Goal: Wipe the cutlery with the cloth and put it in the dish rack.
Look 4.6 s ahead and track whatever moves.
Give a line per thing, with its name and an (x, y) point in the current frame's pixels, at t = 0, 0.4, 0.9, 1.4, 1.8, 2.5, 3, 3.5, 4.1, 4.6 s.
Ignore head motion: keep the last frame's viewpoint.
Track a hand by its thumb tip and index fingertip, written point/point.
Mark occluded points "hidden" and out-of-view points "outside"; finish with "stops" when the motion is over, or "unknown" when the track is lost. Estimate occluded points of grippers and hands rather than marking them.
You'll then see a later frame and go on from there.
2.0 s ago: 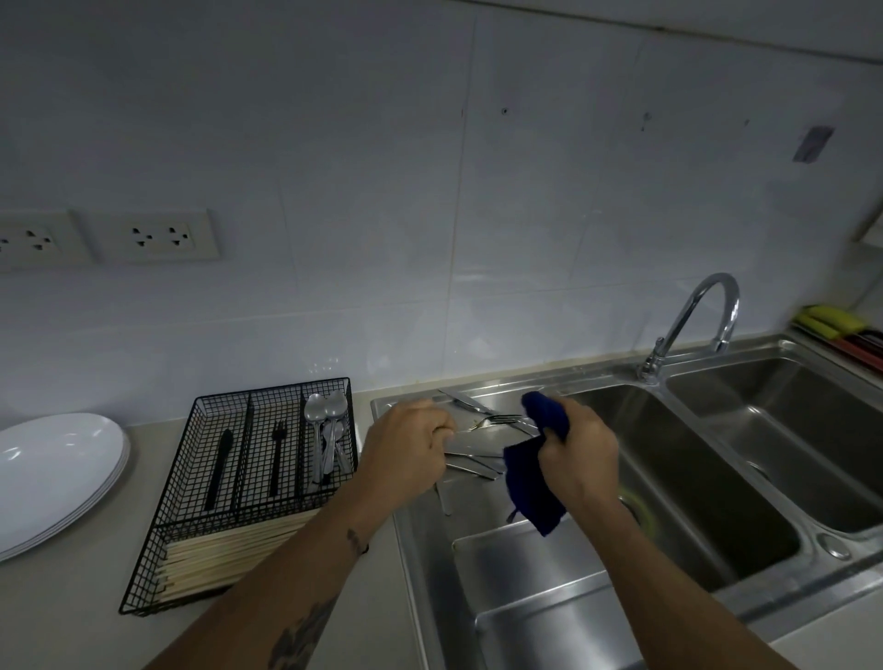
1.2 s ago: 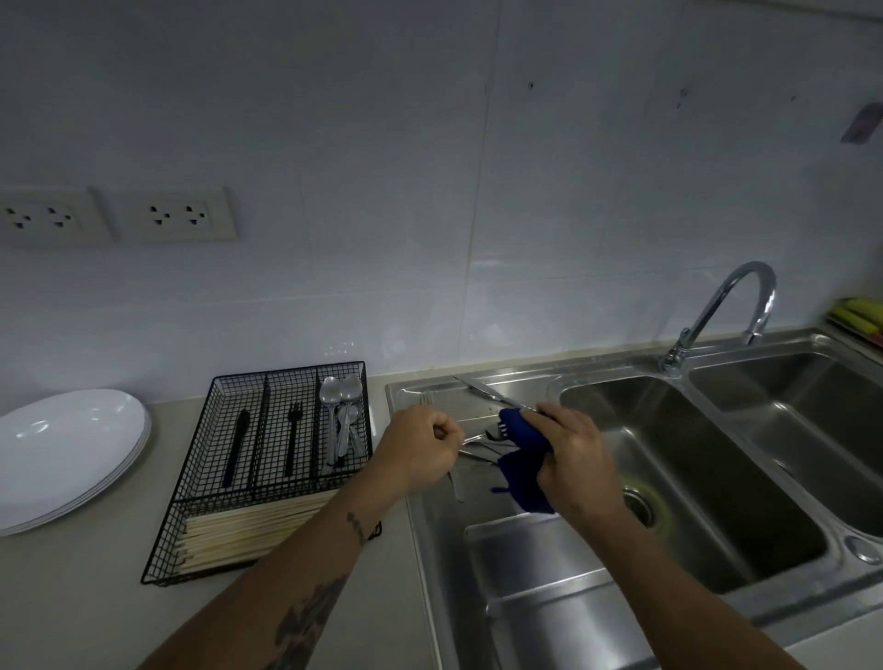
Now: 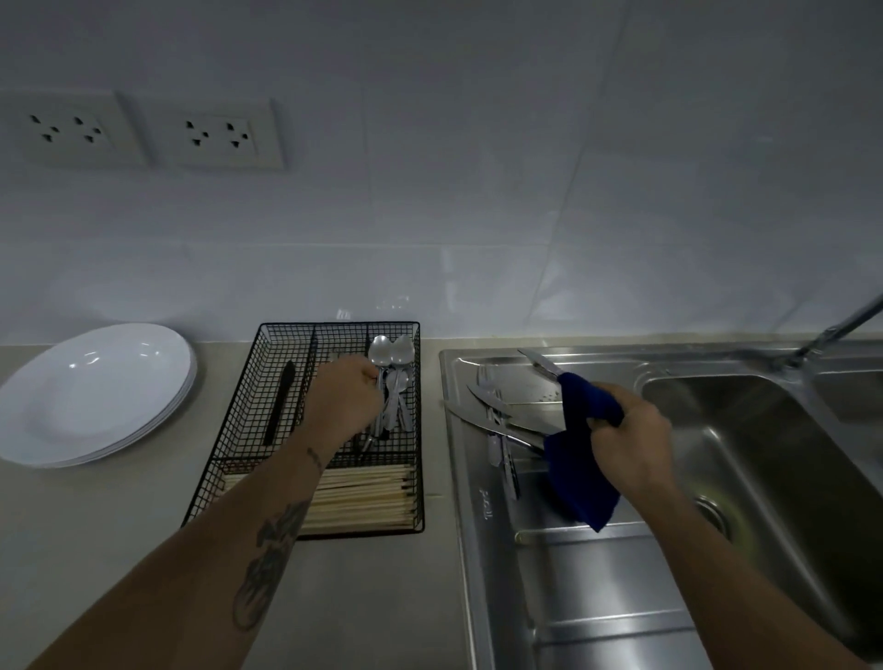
blue cloth: (579, 453) (588, 466) (600, 459) (592, 467) (580, 470) (600, 423) (626, 442) (622, 442) (594, 463) (567, 492)
steel fork: (364, 395) (345, 400) stops
steel fork: (491, 419) (491, 419) (482, 433) (477, 407) (477, 354) (549, 382) (576, 402) (556, 424) (541, 426) (530, 392)
left hand: (365, 387)/(379, 377) (470, 385)/(480, 399) (502, 379)/(491, 378) (474, 363)/(474, 369) (465, 326)/(468, 323) (515, 383)/(515, 361) (553, 398)/(558, 408) (523, 411)/(528, 410) (520, 403)/(528, 403) (543, 393)/(563, 406)
right hand: (603, 427)/(582, 388) (606, 436)/(579, 403) (610, 434)/(584, 400) (597, 445)/(572, 409) (585, 446)/(559, 414) (612, 434)/(599, 380) (644, 442)/(619, 397) (629, 486)/(628, 413) (581, 481)/(608, 406) (588, 470)/(579, 416)

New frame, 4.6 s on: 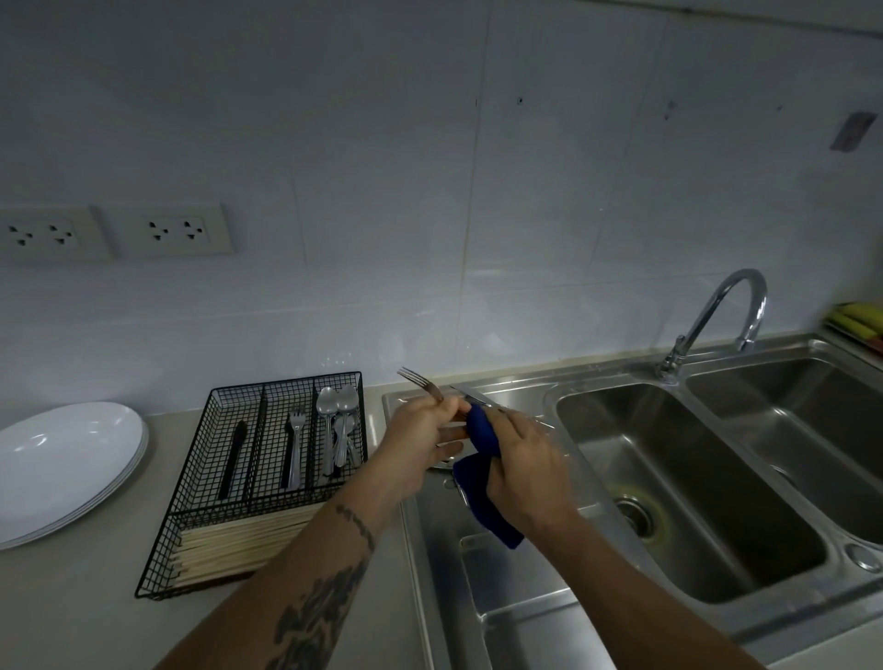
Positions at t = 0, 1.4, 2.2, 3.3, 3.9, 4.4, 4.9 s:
blue cloth: (480, 475) (516, 471) (477, 476) (481, 469) (523, 477) stops
steel fork: (444, 402) (463, 437) (440, 445) (304, 432) (298, 452) stops
steel fork: (454, 476) (454, 476) (454, 476) (454, 476) (454, 476) (443, 482) (431, 425)
left hand: (453, 401)/(469, 409) (440, 434)/(443, 438) (431, 445)/(439, 446) (300, 437)/(309, 426) (449, 439)/(433, 440) (447, 447)/(442, 449) (434, 409)/(429, 414)
right hand: (492, 453)/(483, 415) (522, 466)/(517, 421) (475, 486)/(475, 423) (499, 440)/(467, 410) (537, 454)/(503, 429) (537, 451)/(503, 425) (529, 458)/(495, 436)

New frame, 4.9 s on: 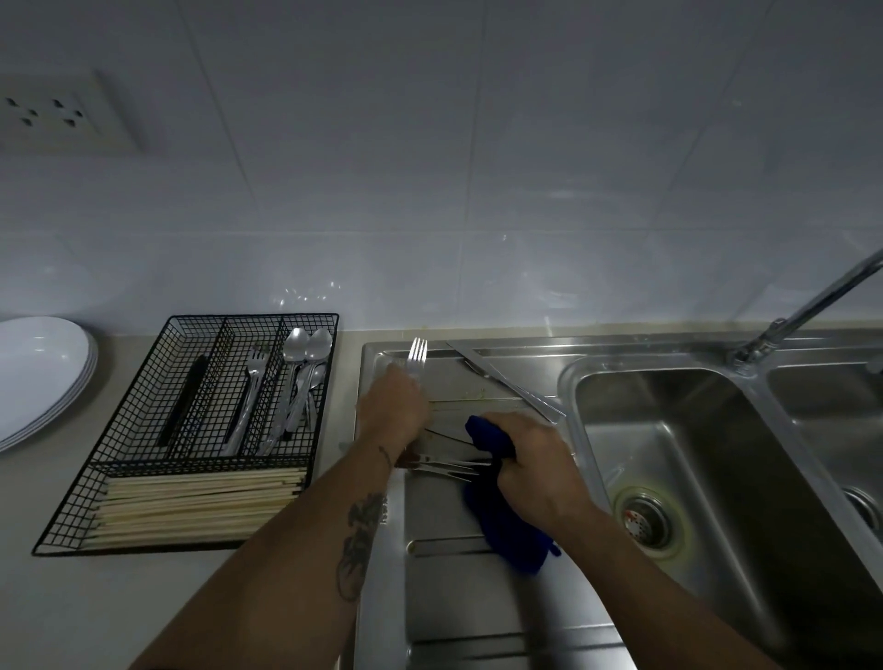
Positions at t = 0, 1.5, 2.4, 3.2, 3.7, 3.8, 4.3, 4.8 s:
blue cloth: (499, 497) (434, 497) (493, 484) (497, 479) (465, 491) (450, 491) (417, 526) (444, 495)
steel fork: (413, 391) (369, 442) (380, 458) (457, 490) (395, 471) (393, 462) (347, 452) (389, 455)
left hand: (413, 377)/(408, 380) (357, 431)/(383, 438) (351, 452)/(377, 459) (431, 474)/(446, 485) (414, 479)/(415, 470) (387, 463)/(392, 470) (356, 428)/(358, 423) (380, 435)/(392, 441)
right hand: (512, 466)/(474, 430) (447, 495)/(438, 431) (525, 472)/(517, 399) (519, 498)/(509, 436) (497, 482)/(479, 418) (482, 481)/(473, 415) (442, 489)/(425, 432) (457, 536)/(456, 453)

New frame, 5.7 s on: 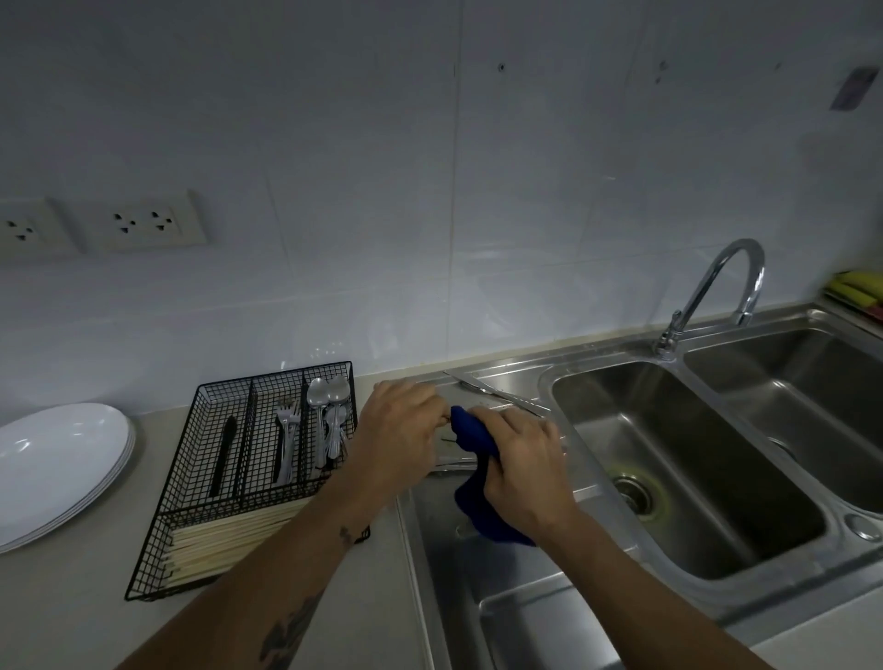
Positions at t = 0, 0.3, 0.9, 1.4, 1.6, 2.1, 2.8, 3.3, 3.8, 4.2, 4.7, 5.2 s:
blue cloth: (477, 477) (517, 431) (450, 441) (392, 481) (392, 485) (421, 465) (527, 443) (557, 442) (555, 445) (554, 444) (560, 444) (538, 415)
steel fork: (449, 430) (448, 434) (391, 430) (343, 426) (300, 419) (267, 427) (279, 450) stops
steel fork: (499, 396) (499, 396) (499, 396) (499, 396) (499, 396) (499, 396) (506, 396) (510, 396) (501, 396) (505, 398) (506, 372) (511, 399)
steel table knife: (499, 395) (499, 395) (499, 395) (499, 395) (499, 395) (499, 395) (499, 395) (513, 395) (505, 410) (499, 420) stops
left hand: (432, 416)/(438, 423) (405, 423)/(415, 435) (403, 432)/(416, 446) (311, 425)/(318, 413) (254, 396)/(265, 393) (265, 391)/(267, 405) (458, 384)/(468, 380) (484, 390)/(495, 384) (480, 407)/(486, 404) (493, 395)/(493, 388) (489, 376)/(493, 376) (491, 388)/(491, 407)
right hand: (493, 459)/(472, 416) (529, 453)/(513, 409) (470, 470)/(446, 423) (404, 455)/(374, 423) (398, 450)/(368, 422) (432, 433)/(406, 410) (541, 427)/(512, 390) (572, 424)/(543, 390) (570, 428)/(541, 393) (565, 436)/(557, 404) (575, 434)/(561, 404) (549, 435)/(543, 395)

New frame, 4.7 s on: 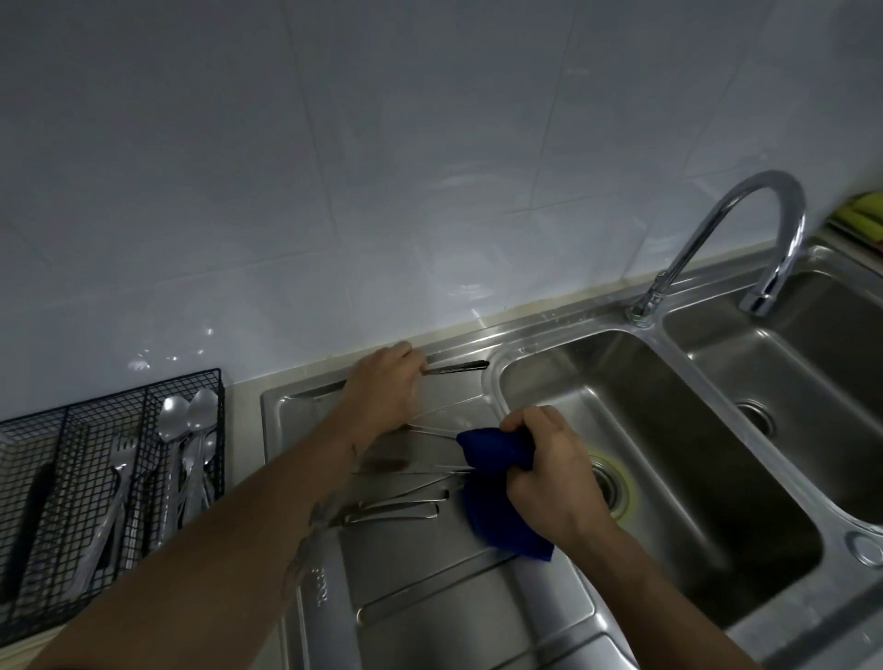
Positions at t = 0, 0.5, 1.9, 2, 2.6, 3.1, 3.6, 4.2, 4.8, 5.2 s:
blue cloth: (497, 493) (460, 474) (428, 554) (435, 557) (462, 553) (401, 551) (438, 540) (514, 544) (398, 518) (463, 510)
steel fork: (435, 370) (417, 453) (340, 524) (342, 526) (331, 555) (341, 485) (371, 484) (352, 483) (340, 502) (344, 494)
left hand: (410, 379)/(417, 377) (386, 441)/(385, 472) (314, 547)/(330, 556) (308, 559)/(326, 567) (324, 551)/(332, 532) (312, 502)/(313, 481) (322, 522)/(330, 505) (271, 485)/(296, 492) (284, 523)/(313, 560) (280, 529)/(313, 573)
right hand: (519, 474)/(499, 436) (477, 500)/(466, 446) (448, 559)/(422, 490) (456, 554)/(440, 486) (490, 539)/(458, 464) (416, 560)/(408, 481) (451, 526)/(440, 480) (516, 526)/(505, 472) (429, 555)/(401, 476) (485, 534)/(459, 453)

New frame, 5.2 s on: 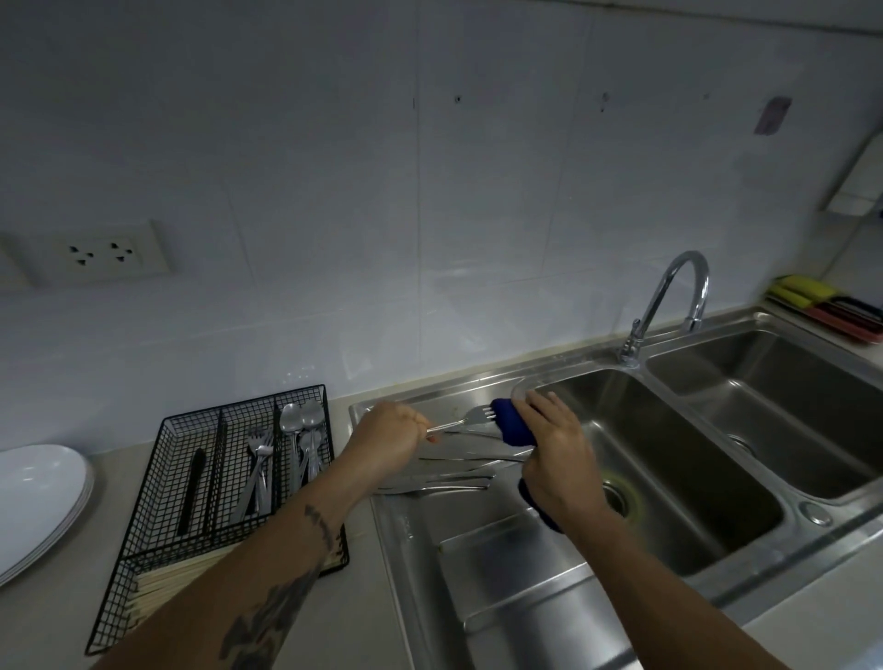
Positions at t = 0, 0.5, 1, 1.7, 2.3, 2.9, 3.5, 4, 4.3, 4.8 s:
blue cloth: (517, 439) (441, 434) (436, 446) (422, 470) (499, 473) (564, 466) (571, 466) (523, 437) (517, 439) (492, 460)
steel fork: (444, 427) (412, 434) (378, 441) (251, 457) (260, 480) (260, 480) hidden hidden hidden hidden
slim steel cutlery piece: (472, 460) (472, 460) (472, 460) (472, 460) (472, 460) (472, 460) (501, 450) (487, 449) (476, 448) (446, 465)
left hand: (413, 437)/(441, 448) (402, 431)/(409, 440) (358, 439)/(369, 449) (234, 486)/(243, 494) (359, 464)/(374, 460) (473, 447)/(482, 445) (469, 448)/(476, 447) (483, 441)/(496, 445) (456, 450)/(462, 454) (444, 457)/(454, 468)
right hand: (532, 456)/(514, 401) (469, 468)/(448, 411) (444, 442)/(419, 409) (435, 445)/(407, 411) (507, 443)/(499, 430) (566, 440)/(562, 430) (572, 439)/(567, 432) (533, 461)/(514, 420) (528, 462)/(512, 421) (508, 476)/(489, 435)

